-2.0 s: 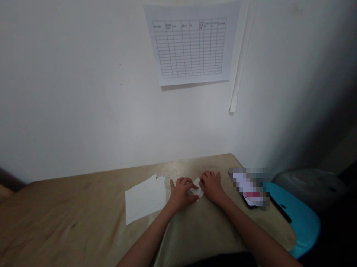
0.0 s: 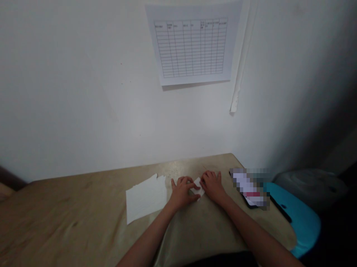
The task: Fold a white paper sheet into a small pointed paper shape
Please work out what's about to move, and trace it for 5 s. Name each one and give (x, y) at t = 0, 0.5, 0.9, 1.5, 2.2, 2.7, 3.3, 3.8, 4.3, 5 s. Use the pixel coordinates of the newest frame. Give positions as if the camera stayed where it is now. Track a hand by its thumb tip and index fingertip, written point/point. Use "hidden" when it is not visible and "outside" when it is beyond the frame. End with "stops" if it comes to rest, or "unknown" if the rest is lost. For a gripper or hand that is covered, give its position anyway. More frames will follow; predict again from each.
left hand: (199, 198)/(199, 189) (199, 197)/(200, 185) (199, 198)/(200, 185) (199, 198)/(200, 185) (196, 191)/(199, 184) (196, 191)/(198, 184) unknown
right hand: (201, 181)/(201, 180) (201, 191)/(201, 181) (201, 191)/(202, 180) (205, 182)/(201, 179) (205, 181)/(201, 181) (202, 188)/(201, 180) (200, 198)/(201, 181) (201, 194)/(201, 182) (203, 190)/(202, 181) (206, 181)/(203, 181)

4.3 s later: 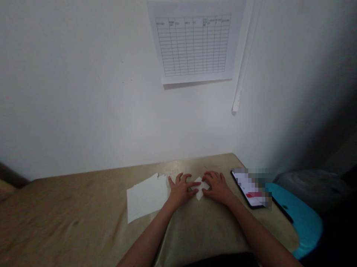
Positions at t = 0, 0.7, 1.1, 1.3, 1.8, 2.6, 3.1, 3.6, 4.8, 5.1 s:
right hand: (204, 190)/(203, 181) (207, 181)/(204, 181) (206, 183)/(204, 180) (205, 185)/(203, 181) (201, 196)/(201, 181) (204, 189)/(202, 182) (206, 181)/(202, 181) (207, 181)/(203, 180) (202, 192)/(198, 186) (200, 197)/(200, 193)

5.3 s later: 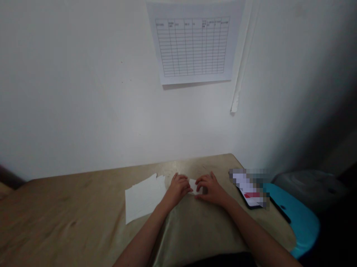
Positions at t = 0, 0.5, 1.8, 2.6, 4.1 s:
right hand: (196, 198)/(197, 193) (196, 193)/(197, 193) stops

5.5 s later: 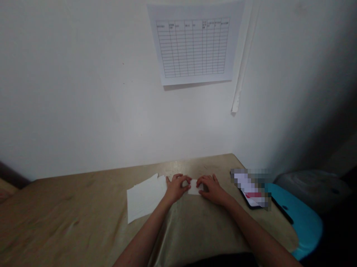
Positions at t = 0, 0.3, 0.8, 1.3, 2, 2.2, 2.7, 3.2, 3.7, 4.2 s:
left hand: (189, 186)/(190, 184) (189, 186)/(191, 183) (191, 190)/(193, 185) (198, 191)/(194, 184) (188, 186)/(192, 184) (188, 186)/(192, 184) (192, 188)/(194, 182) (197, 191)/(194, 179) stops
right hand: (202, 192)/(197, 188) (207, 194)/(198, 187) (205, 189)/(198, 188) (199, 190)/(196, 186) (204, 193)/(198, 188) (205, 193)/(200, 190) (202, 194)/(201, 194) (202, 192)/(201, 192) (202, 192)/(200, 193) (203, 194)/(199, 195)

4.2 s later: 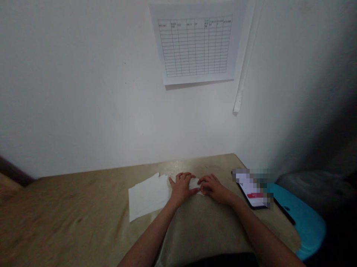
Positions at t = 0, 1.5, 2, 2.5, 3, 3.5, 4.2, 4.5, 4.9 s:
left hand: (199, 189)/(195, 178) (193, 187)/(194, 181) (196, 191)/(194, 187) (191, 188)/(193, 185) (191, 188)/(193, 178) (192, 187)/(191, 179) unknown
right hand: (204, 194)/(201, 195) (202, 189)/(198, 183) (199, 192)/(198, 184) (205, 195)/(199, 187) (206, 195)/(199, 181) (203, 191)/(201, 180) (202, 187)/(200, 187) (201, 189)/(198, 188) (197, 190)/(196, 188)

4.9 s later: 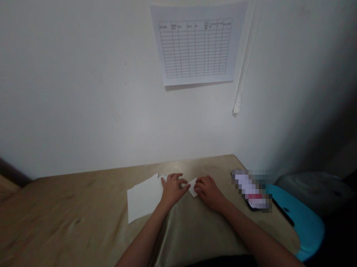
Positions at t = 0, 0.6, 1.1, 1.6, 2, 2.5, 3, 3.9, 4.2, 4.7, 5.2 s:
left hand: (190, 187)/(188, 185) (194, 195)/(192, 181) (186, 194)/(191, 184) (189, 192)/(191, 184) (191, 193)/(191, 183) (191, 192)/(194, 185) (194, 200)/(194, 182) (194, 201)/(193, 182) (192, 200)/(194, 187) (192, 200)/(196, 189) (194, 200)/(196, 184)
right hand: (196, 191)/(195, 189) (198, 189)/(193, 181) (199, 191)/(194, 183) (217, 180)/(209, 174) (206, 187)/(197, 185) (202, 186)/(200, 188) (201, 186)/(198, 186) (199, 184)/(197, 186) (200, 184)/(197, 187) (205, 187)/(200, 188) (202, 188)/(202, 186)

